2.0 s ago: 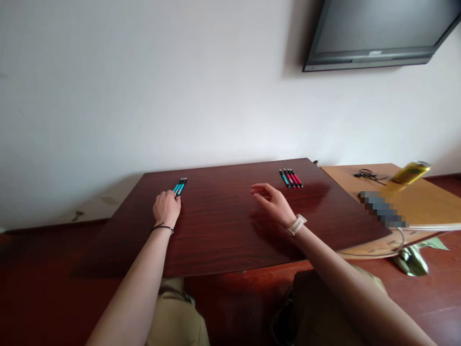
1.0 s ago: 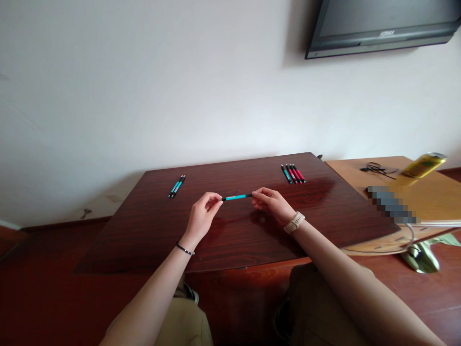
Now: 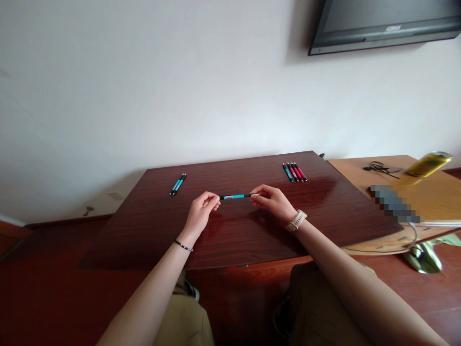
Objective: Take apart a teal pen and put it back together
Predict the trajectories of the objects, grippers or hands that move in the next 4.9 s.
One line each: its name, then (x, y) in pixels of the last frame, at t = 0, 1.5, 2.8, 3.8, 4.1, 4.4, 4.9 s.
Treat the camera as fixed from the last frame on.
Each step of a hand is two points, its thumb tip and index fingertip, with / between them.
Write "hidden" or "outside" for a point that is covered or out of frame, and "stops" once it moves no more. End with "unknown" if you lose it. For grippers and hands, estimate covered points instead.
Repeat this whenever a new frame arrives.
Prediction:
teal pen barrel: (233, 197) (225, 200) (238, 200) (236, 203) (236, 203) (239, 203) (243, 201)
left hand: (220, 198)/(219, 201) (216, 194)/(215, 212) (227, 202)/(227, 202) (225, 198)/(222, 211) (225, 197)/(220, 212) (228, 198)/(223, 211) (231, 196)/(227, 207)

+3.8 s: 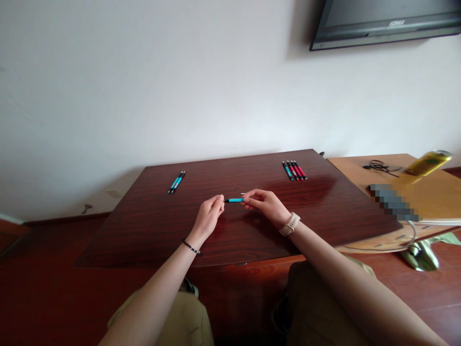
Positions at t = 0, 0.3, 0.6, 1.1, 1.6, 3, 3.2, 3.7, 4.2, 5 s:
teal pen barrel: (234, 201) (235, 201) (237, 201) (242, 199) (246, 198) (231, 190) (226, 196) stops
small dark pen clicker cap: hidden hidden hidden (230, 199) (215, 198) hidden hidden hidden hidden hidden
left hand: (224, 196)/(221, 209) (223, 195)/(218, 210) (227, 196)/(221, 210) (229, 194)/(225, 206) (213, 198)/(214, 199) (224, 194)/(224, 192) (223, 201)/(222, 200) (224, 206)/(221, 209) (226, 206)/(221, 208) (228, 205)/(222, 208)
right hand: (245, 200)/(244, 200) (244, 202)/(244, 200) (246, 201)/(247, 200) (251, 200)/(250, 198) (254, 195)/(253, 195) (251, 195)/(248, 190) (251, 196)/(249, 190) (248, 200)/(244, 194) (240, 200)/(239, 193) (257, 193)/(255, 192)

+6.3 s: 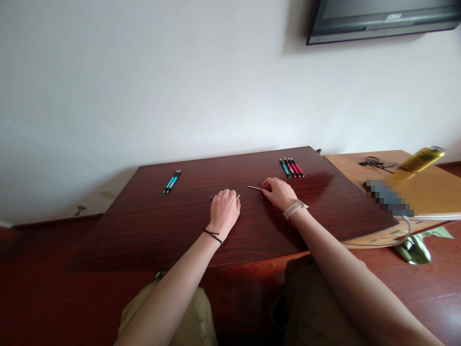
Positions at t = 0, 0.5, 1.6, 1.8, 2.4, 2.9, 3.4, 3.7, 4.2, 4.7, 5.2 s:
thin white ink refill: (256, 187) (255, 189) (254, 189) (251, 189) (245, 193) (250, 196) (254, 194) (251, 195) (250, 195) (248, 196) (249, 201)
small pen spring: hidden hidden hidden hidden hidden hidden (258, 185) (256, 192) stops
left hand: (237, 200)/(235, 202) (230, 201)/(229, 204) (239, 199)/(240, 198) (239, 196)/(240, 189) (238, 198)/(236, 204) (249, 204)/(245, 209) (251, 203)/(247, 209) (250, 203)/(246, 208) (251, 203)/(247, 208) (252, 202)/(248, 207) (244, 198)/(239, 207)
right hand: (263, 189)/(264, 189) (263, 190)/(263, 190) (262, 191)/(262, 191) (260, 190)/(259, 189) (267, 186)/(265, 186) (268, 190)/(265, 189) (262, 188)/(257, 184) (260, 193)/(256, 193) (260, 195)/(255, 196) (260, 196)/(256, 197) (271, 188)/(269, 185)

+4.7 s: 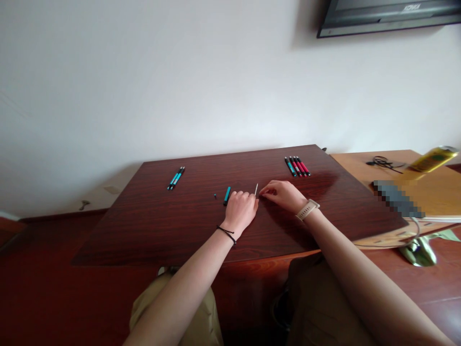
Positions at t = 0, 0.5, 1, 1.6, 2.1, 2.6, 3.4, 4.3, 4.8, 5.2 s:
black pen grip section: hidden (275, 182) (257, 187) (252, 193) (248, 196) (247, 194) (275, 189) stops
small metal pen tip: hidden hidden (250, 191) (246, 193) (241, 197) (241, 195) (201, 197) stops
left hand: (257, 200)/(252, 204) (249, 195)/(244, 204) (249, 194)/(248, 199) (246, 191)/(241, 204) (241, 189)/(237, 199) (243, 189)/(238, 199) (198, 198)/(201, 198) (201, 198)/(205, 193) (196, 198)/(201, 192) (196, 198)/(201, 194)
right hand: (265, 194)/(261, 195) (276, 186)/(274, 183) (258, 189)/(258, 188) (256, 194)/(256, 193) (251, 199)/(250, 196) (250, 197)/(248, 195) (276, 192)/(275, 187) (275, 181)/(274, 180) unknown

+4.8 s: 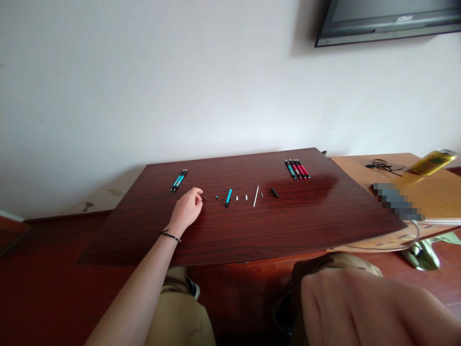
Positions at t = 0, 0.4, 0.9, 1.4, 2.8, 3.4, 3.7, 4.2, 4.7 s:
black pen grip section: (275, 193) (275, 193) (275, 193) (276, 193) (256, 192) (250, 198) (250, 201) stops
small metal pen tip: (205, 199) (205, 199) (205, 199) (206, 198) (232, 198) (243, 200) stops
left hand: (198, 200)/(203, 194) (198, 200)/(203, 196) (200, 202)/(204, 197) (205, 201)/(208, 198) (232, 200)/(231, 197) (244, 201)/(242, 200) stops

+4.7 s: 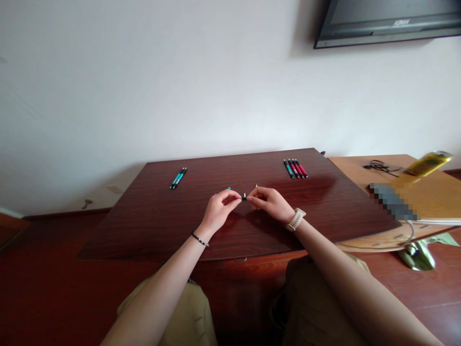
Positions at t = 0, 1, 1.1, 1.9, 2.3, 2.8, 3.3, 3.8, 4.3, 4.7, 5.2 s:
black pen grip section: (246, 199) (246, 203) (248, 203) (274, 185) stops
thin white ink refill: (254, 193) (254, 193) (254, 193) (254, 193) (247, 199) (246, 201) (242, 202) (237, 204) (228, 208) (233, 206) (239, 204)
small metal pen tip: (241, 199) (243, 201) (245, 202) hidden hidden (276, 181) stops
left hand: (241, 200)/(241, 200) (242, 201)/(242, 201) (243, 201)/(243, 195) (251, 214)/(256, 207) (240, 216)/(244, 215) (237, 211)/(235, 209) (226, 206)/(227, 211) (223, 208)/(223, 213) (224, 210)/(224, 213) (225, 210)/(225, 213) (226, 207)/(226, 211)
right hand: (248, 198)/(250, 203) (246, 205)/(249, 210) (247, 206)/(248, 208) (272, 190)/(273, 186) (275, 186)/(275, 182) (258, 195)/(257, 194) (260, 194)/(256, 192) (242, 190)/(237, 191) (230, 192)/(226, 187) (247, 188)/(244, 188) (258, 198)/(253, 195)

